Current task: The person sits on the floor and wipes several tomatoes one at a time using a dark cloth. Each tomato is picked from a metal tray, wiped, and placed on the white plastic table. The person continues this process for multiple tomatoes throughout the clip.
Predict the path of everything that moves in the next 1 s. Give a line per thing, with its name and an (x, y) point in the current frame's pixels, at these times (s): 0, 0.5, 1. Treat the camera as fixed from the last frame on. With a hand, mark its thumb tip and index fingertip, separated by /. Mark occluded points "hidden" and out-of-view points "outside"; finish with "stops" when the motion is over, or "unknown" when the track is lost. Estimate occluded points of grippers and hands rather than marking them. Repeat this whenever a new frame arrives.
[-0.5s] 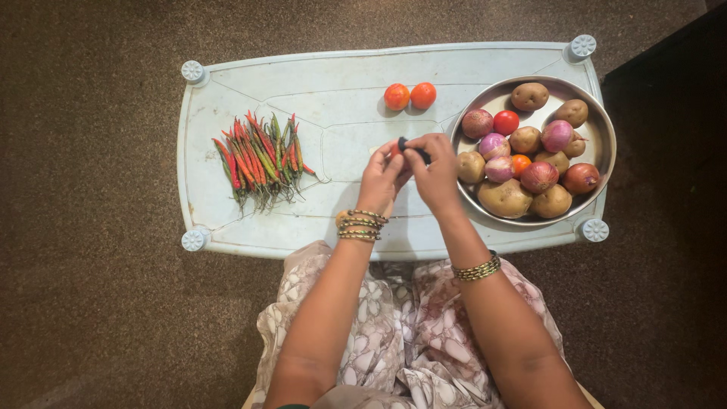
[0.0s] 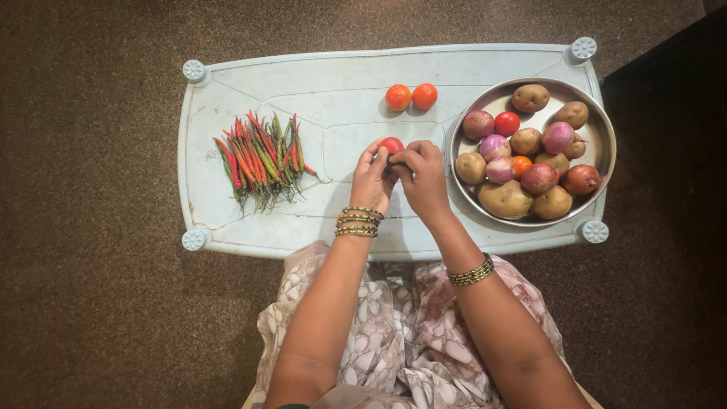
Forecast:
red tomato: (391, 149) (407, 158) (404, 159)
small dark cloth: (396, 166) (413, 147) (415, 154)
left hand: (381, 149)/(385, 140) (407, 159)/(406, 142) (405, 160)/(404, 145)
right hand: (396, 165)/(395, 159) (415, 150)/(415, 144) (417, 148)/(419, 144)

